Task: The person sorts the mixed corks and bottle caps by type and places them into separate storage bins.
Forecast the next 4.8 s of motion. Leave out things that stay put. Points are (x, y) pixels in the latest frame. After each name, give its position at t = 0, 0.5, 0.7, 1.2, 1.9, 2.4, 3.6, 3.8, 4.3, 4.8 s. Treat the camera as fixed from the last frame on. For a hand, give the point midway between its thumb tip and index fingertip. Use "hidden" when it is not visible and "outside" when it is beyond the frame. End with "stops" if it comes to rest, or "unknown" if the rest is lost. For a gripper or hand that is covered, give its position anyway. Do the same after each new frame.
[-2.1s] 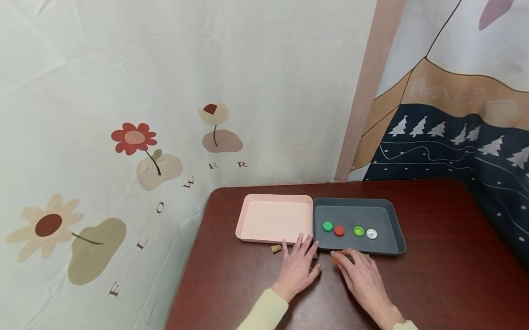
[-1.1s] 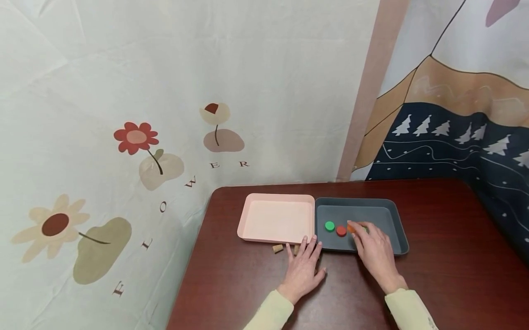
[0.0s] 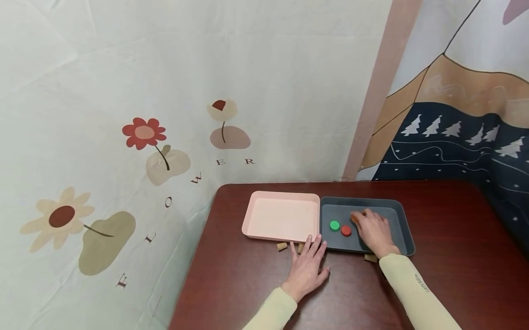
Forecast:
orange bottle cap: (354, 219) (353, 220) (355, 221) (366, 219) stops
right hand: (346, 218) (347, 221) (349, 220) (357, 219) (364, 230) (385, 237) (357, 242) (340, 241) (322, 239) (321, 239)

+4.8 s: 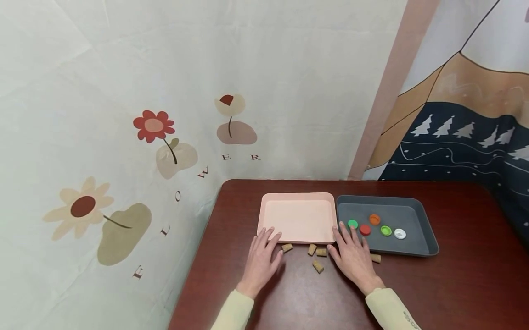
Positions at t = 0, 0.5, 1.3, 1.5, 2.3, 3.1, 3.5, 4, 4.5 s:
tan cork: (287, 247) (287, 247) (290, 248) hidden hidden (288, 226) (291, 219) stops
left hand: (274, 244) (283, 254) (285, 255) (287, 254) (286, 255) (280, 229) (283, 222) stops

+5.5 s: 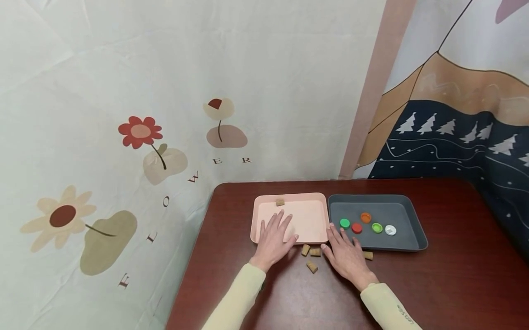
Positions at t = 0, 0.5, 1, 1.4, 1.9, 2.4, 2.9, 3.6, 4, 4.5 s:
tan cork: (312, 268) (312, 268) (312, 268) (312, 268) (312, 268) (311, 269) hidden hidden hidden (283, 220)
left hand: (287, 226) (299, 249) (311, 271) (314, 277) (310, 274) (307, 277) (305, 274) (282, 242) (275, 228) (278, 219)
right hand: (319, 237) (319, 236) (326, 234) (331, 234) (330, 235) (323, 237) (319, 239) (319, 240) unknown

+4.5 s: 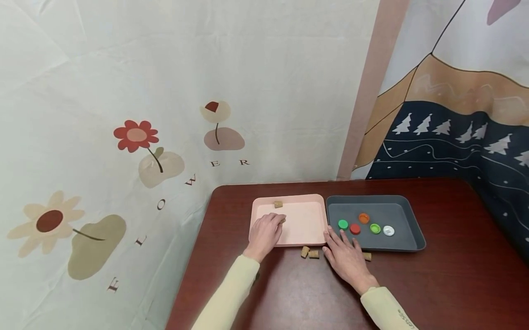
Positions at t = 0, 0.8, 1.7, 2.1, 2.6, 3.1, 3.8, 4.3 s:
left hand: (276, 221) (281, 220) (282, 219) (285, 224) (274, 228) (255, 230) stops

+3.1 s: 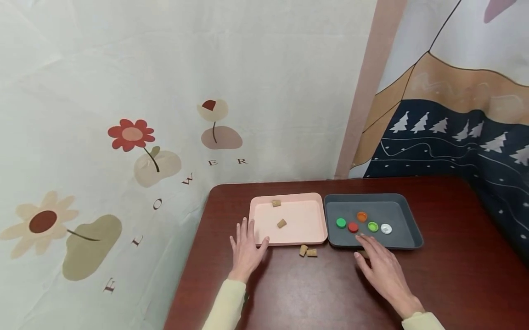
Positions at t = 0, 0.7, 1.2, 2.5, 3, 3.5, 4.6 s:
tan cork: (364, 254) (364, 254) (363, 256) (342, 248) (323, 235) (308, 231) (301, 223)
right hand: (349, 247) (353, 259) (357, 260) (336, 252) (317, 239) (302, 234) (292, 224)

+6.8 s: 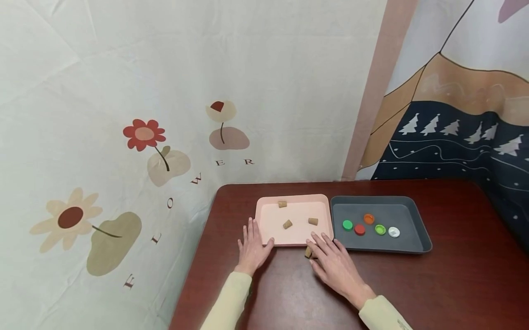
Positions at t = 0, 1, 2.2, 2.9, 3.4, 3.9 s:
tan cork: hidden hidden (318, 255) (316, 258) (314, 256) (310, 245)
right hand: (302, 252) (306, 263) (309, 261) (308, 261) (307, 259) (303, 248)

